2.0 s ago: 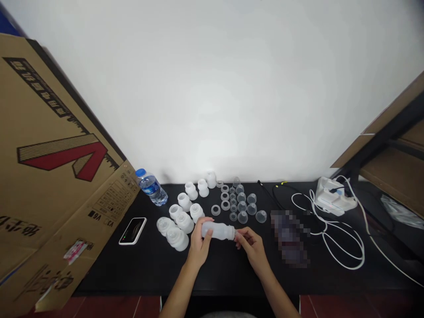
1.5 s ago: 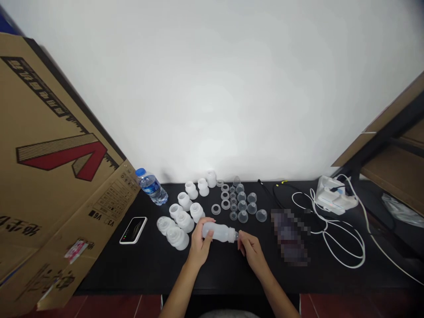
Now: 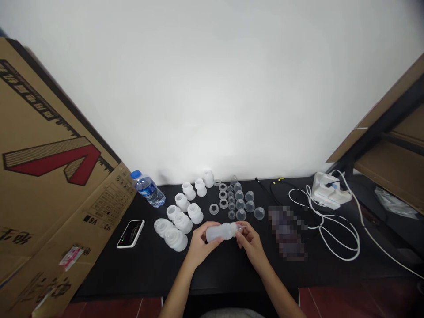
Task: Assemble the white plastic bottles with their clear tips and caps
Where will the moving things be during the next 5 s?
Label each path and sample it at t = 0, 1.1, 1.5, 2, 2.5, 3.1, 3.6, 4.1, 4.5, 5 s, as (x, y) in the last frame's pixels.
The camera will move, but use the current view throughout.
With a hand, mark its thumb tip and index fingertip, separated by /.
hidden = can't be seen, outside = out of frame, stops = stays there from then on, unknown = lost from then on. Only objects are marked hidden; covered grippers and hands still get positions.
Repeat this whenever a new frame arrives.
right hand: (236, 231)/(234, 225) (237, 231)/(235, 225) (238, 232)/(235, 220) (236, 232)/(235, 224) (245, 223)/(245, 213) (247, 222)/(245, 211) (249, 224)/(247, 227) (246, 226)/(244, 230) (238, 237)/(238, 221) (236, 238)/(236, 230)

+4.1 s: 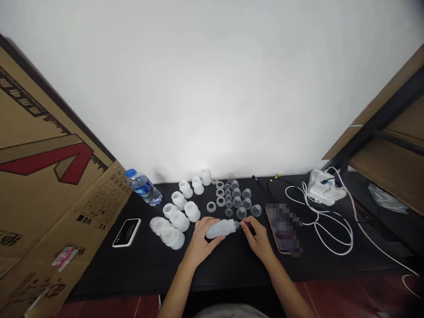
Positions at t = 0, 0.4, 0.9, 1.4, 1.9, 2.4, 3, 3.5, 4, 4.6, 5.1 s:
white plastic bottle: (221, 229) (222, 229) (223, 232) (221, 223) (220, 224) (220, 227) (221, 228) (223, 232) (229, 230) (213, 235) (209, 225)
clear plastic cap: (242, 212) (242, 212) (242, 212) (242, 213) (249, 216) (237, 221) (237, 223) (239, 225) (241, 226) (212, 228) (209, 218)
left hand: (221, 235)/(220, 221) (219, 234)/(221, 222) (219, 236)/(223, 223) (219, 230)/(218, 218) (219, 230)/(218, 218) (221, 233)/(220, 220) (220, 234)/(219, 222) (223, 238)/(224, 221) (224, 238)/(227, 223) (216, 239)/(206, 222) (212, 231)/(206, 216)
right hand: (242, 223)/(241, 227) (235, 234)/(235, 218) (233, 235)/(233, 227) (242, 220)/(242, 207) (253, 215)/(255, 211) (241, 225)/(242, 215) (239, 228)/(240, 225) (240, 230)/(241, 220) (244, 227)/(243, 221) (241, 227)/(235, 225) (244, 221)/(243, 211)

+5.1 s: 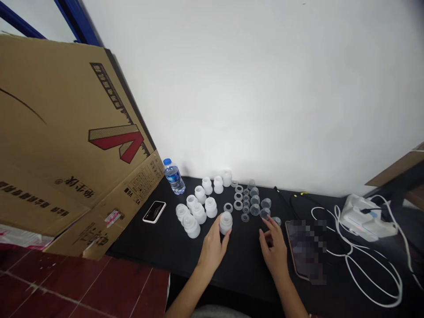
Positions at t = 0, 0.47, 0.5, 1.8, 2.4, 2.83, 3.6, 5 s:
white plastic bottle: (199, 213) (199, 213) (199, 213) (220, 231) (227, 235) (229, 238) (234, 240) (209, 228)
clear plastic cap: (276, 223) (269, 230) (268, 230) (254, 232) (259, 227) (253, 233) (255, 236) (211, 220)
left hand: (227, 231)/(223, 214) (226, 234)/(220, 216) (224, 235)/(219, 218) (224, 238)/(217, 225) (225, 241)/(226, 230) (227, 243)/(229, 231) (231, 246)/(235, 233) (203, 220)/(203, 210)
right hand: (262, 230)/(261, 219) (264, 227)/(267, 219) (263, 227)/(266, 220) (256, 232)/(255, 224) (262, 232)/(261, 226) (255, 237)/(253, 229) (256, 241)/(259, 242) (247, 236)/(244, 231)

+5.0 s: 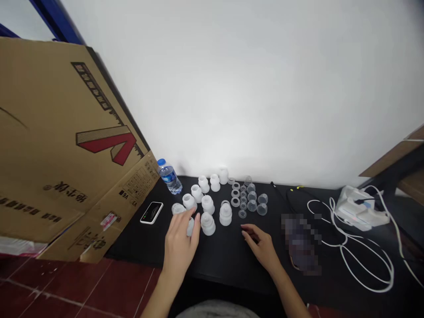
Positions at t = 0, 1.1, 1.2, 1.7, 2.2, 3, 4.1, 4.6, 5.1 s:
white plastic bottle: (226, 215) (210, 218) (210, 218) (208, 214) stops
white plastic bottle: (208, 205) (219, 188) (224, 195) (237, 222) (234, 229) (234, 223) (234, 224) (234, 226) (238, 228)
clear plastic cap: (262, 209) (262, 209) (262, 209) (262, 209) (260, 217) (259, 212) (249, 215) (248, 217) (252, 219)
left hand: (198, 219)/(198, 209) (221, 188)/(219, 183) (225, 193)/(225, 187) (241, 224)/(239, 209) (236, 232)/(237, 220) (236, 227)/(233, 215) (235, 228)/(233, 218) (235, 229)/(233, 220) (238, 234)/(238, 221)
right hand: (243, 232)/(241, 227) (205, 236)/(210, 209) (212, 233)/(214, 211) (260, 215)/(261, 201) (257, 214)/(260, 211) (266, 211)/(264, 208) (258, 215)/(254, 219) (254, 216)/(256, 222) (255, 219)/(261, 223)

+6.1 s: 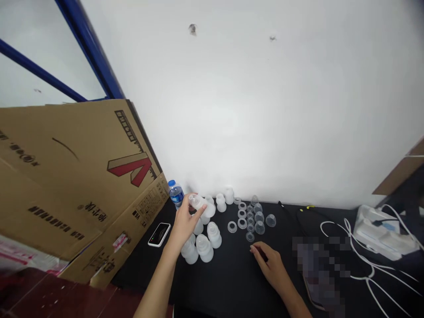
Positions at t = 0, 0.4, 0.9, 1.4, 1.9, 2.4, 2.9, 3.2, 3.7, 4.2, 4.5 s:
white plastic bottle: (197, 205) (202, 214) (199, 225) stops
clear plastic cap: (193, 200) (199, 208) (195, 220) stops
translucent screw ring: (232, 227) (232, 227) (232, 227) (232, 227) (232, 227) (232, 227) (234, 227) (240, 215) stops
left hand: (204, 205)/(199, 196) (206, 213)/(203, 205) (199, 227)/(202, 216) (193, 229)/(197, 215) (244, 260)/(236, 230) (237, 242)/(235, 224) (234, 228)/(237, 231) (242, 218)/(243, 218) (235, 209)/(240, 218) stops
right hand: (251, 249)/(250, 250) (254, 247)/(250, 246) (257, 245)/(250, 242) (258, 245)/(253, 245) (254, 220)/(258, 232) (252, 220)/(254, 224) (248, 234)/(248, 235) (247, 234)/(246, 236) (245, 234)/(244, 236) (245, 225)/(249, 227) (251, 214)/(249, 225)

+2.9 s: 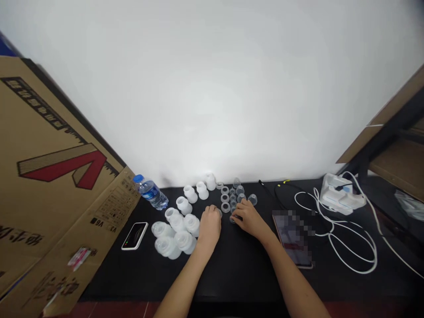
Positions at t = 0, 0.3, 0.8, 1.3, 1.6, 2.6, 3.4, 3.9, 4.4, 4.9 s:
translucent screw ring: (218, 213) (222, 200) (222, 201) (220, 201) (221, 202) (233, 206) (235, 210) stops
clear bottle tip: (233, 218) (231, 215) (228, 220) (232, 220) (233, 214) (237, 205) (238, 210) stops
left hand: (218, 214)/(221, 216) (225, 203)/(226, 203) (217, 197)/(223, 204) (215, 196)/(220, 203) (216, 196)/(222, 202) (234, 206)/(235, 201) (238, 215)/(236, 208) (236, 214)/(237, 212) (240, 215)/(234, 206) (237, 214)/(236, 210)
right hand: (232, 217)/(232, 218) (231, 217)/(230, 219) (228, 218)/(228, 220) (228, 211)/(232, 212) (233, 199)/(232, 209) (232, 204)/(239, 202) (233, 208)/(235, 203) (231, 208)/(234, 207) stops

